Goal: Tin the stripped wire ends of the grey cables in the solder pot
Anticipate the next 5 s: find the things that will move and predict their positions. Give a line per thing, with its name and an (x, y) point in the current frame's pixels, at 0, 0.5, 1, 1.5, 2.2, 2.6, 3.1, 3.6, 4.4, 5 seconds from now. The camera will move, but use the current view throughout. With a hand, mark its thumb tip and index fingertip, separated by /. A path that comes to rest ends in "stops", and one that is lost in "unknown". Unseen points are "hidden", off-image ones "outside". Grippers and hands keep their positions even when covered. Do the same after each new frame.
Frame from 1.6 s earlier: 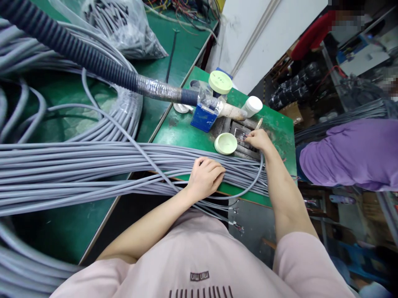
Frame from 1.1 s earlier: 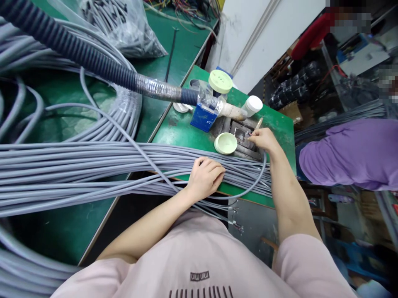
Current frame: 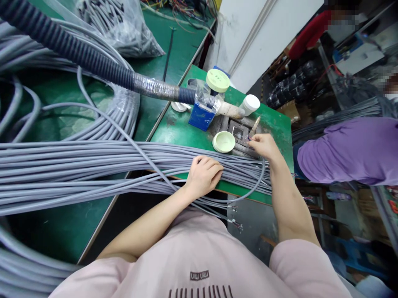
grey cable with stripped wire ends: (254, 188) (256, 209) (245, 185) (248, 186) (243, 187) (238, 191) (240, 197) (235, 201) (234, 203) (241, 206)
left hand: (222, 171)/(223, 170) (224, 176)/(224, 175) (238, 193)/(237, 187) (220, 172)/(213, 173) (232, 182)/(224, 175) (235, 180)/(225, 180) (231, 182)/(226, 184) (232, 185)/(225, 183) (231, 182)/(223, 184) (241, 189)/(230, 186)
right hand: (248, 144)/(250, 146) (242, 176)/(245, 182) (240, 190)/(245, 196) (242, 189)/(245, 194) (237, 188)/(239, 201) (235, 194)/(229, 202) (236, 199)/(231, 207) (232, 203)/(227, 210) (233, 207)/(225, 211) (238, 204)/(229, 209)

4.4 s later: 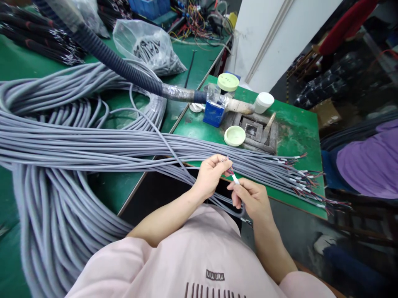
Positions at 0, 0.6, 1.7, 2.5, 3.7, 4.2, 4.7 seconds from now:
grey cable with stripped wire ends: (236, 181) (243, 185) (242, 218) hidden hidden hidden hidden
grey cable with stripped wire ends: hidden hidden hidden (237, 174) (269, 212) (259, 218) (253, 215)
left hand: (233, 161)/(227, 165) (240, 165)/(233, 166) (253, 198)/(255, 195) (233, 177)/(230, 175) (239, 205)/(238, 203) (265, 196)/(257, 197) (263, 179)/(254, 176)
right hand: (234, 184)/(228, 190) (240, 184)/(233, 190) (262, 230)/(260, 235) (266, 181)/(264, 176) (320, 215)/(298, 204) (259, 200)/(254, 207) (256, 194)/(249, 197)

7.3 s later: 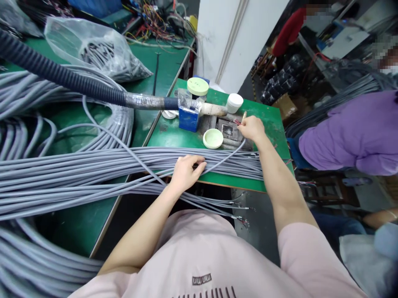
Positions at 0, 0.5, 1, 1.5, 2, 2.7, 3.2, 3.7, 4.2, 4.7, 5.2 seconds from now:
grey cable with stripped wire ends: (226, 158) (225, 159) (225, 159) (225, 160) (226, 160) (240, 199) (228, 199) (227, 198) (225, 196) (238, 172) (206, 149)
left hand: (206, 163)/(205, 162) (204, 163)/(206, 162) (204, 163)/(205, 162) (204, 163)/(205, 162) (204, 163)/(205, 162) (234, 173)/(230, 169) (234, 181)/(234, 180) (231, 180)/(230, 181) (226, 176)/(227, 176) (241, 208)/(244, 196) (219, 178)/(222, 177)
right hand: (241, 127)/(240, 128) (236, 129)/(235, 129) (234, 129)/(235, 129) (235, 129)/(235, 129) (236, 128)/(236, 131) (232, 166)/(235, 178) (235, 173)/(230, 165) (230, 176)/(228, 170) (238, 172)/(231, 171) (243, 159)/(239, 151) (223, 119)/(222, 126)

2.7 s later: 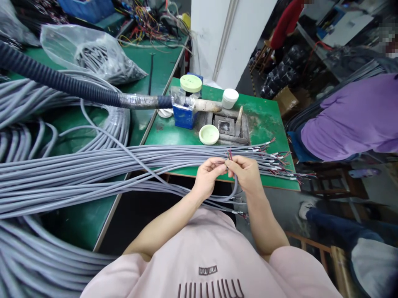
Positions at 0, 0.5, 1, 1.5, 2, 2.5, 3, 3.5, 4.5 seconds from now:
grey cable with stripped wire ends: (234, 191) (222, 192) (222, 191) (220, 189) (232, 166) (201, 145) (202, 144) (202, 143) (206, 133)
left hand: (227, 166)/(225, 162) (227, 174)/(228, 174) (225, 173)/(225, 175) (220, 170)/(222, 170) (233, 199)/(236, 187) (215, 173)/(218, 172) stops
right hand: (226, 160)/(229, 171) (229, 166)/(224, 159) (224, 169)/(222, 164) (231, 164)/(225, 164) (237, 152)/(233, 144) (216, 114)/(215, 121) (213, 119)/(213, 125) (214, 117)/(213, 123) (233, 108)/(230, 111)

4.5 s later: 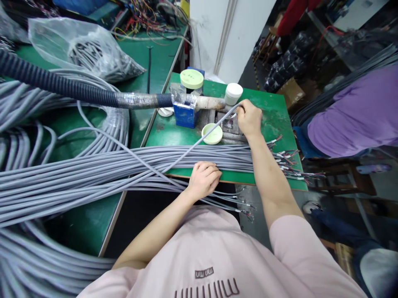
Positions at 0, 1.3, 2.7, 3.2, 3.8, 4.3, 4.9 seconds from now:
grey cable with stripped wire ends: (208, 132) (239, 160) (234, 183) (232, 185) (235, 179) (240, 180) (250, 174)
left hand: (219, 176)/(222, 175) (231, 214)/(240, 215) (229, 172)/(226, 169) (224, 164)/(220, 166) (228, 168)/(223, 169) (231, 170)/(227, 169) (244, 169)/(238, 170)
right hand: (237, 105)/(234, 109) (257, 133)/(246, 127) (233, 187)/(232, 188) (231, 187)/(230, 189) (231, 183)/(231, 172) (230, 181)/(230, 165) (246, 167)/(241, 167)

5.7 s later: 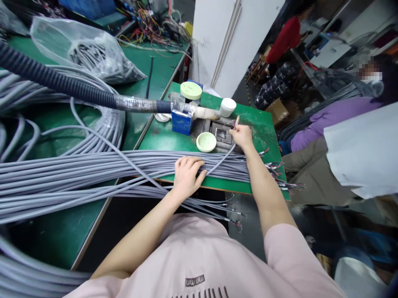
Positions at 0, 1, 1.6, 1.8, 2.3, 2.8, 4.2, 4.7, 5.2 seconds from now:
grey cable with stripped wire ends: (222, 160) (222, 161) (230, 198) (223, 205) (224, 210) (226, 212) (228, 206) (229, 207) (217, 218)
left hand: (206, 170)/(205, 164) (205, 170)/(205, 166) (217, 179)/(219, 176) (222, 178)/(221, 177) (227, 181)/(221, 185) (230, 184)/(221, 187) (230, 179)/(225, 184) (230, 180)/(227, 185) (220, 186)/(221, 178)
right hand: (231, 131)/(233, 135) (227, 131)/(228, 135) (221, 169)/(225, 183) (214, 179)/(220, 191) (213, 189)/(222, 200) (215, 192)/(223, 203) (217, 190)/(225, 201) (221, 189)/(227, 201) (237, 229)/(244, 240)

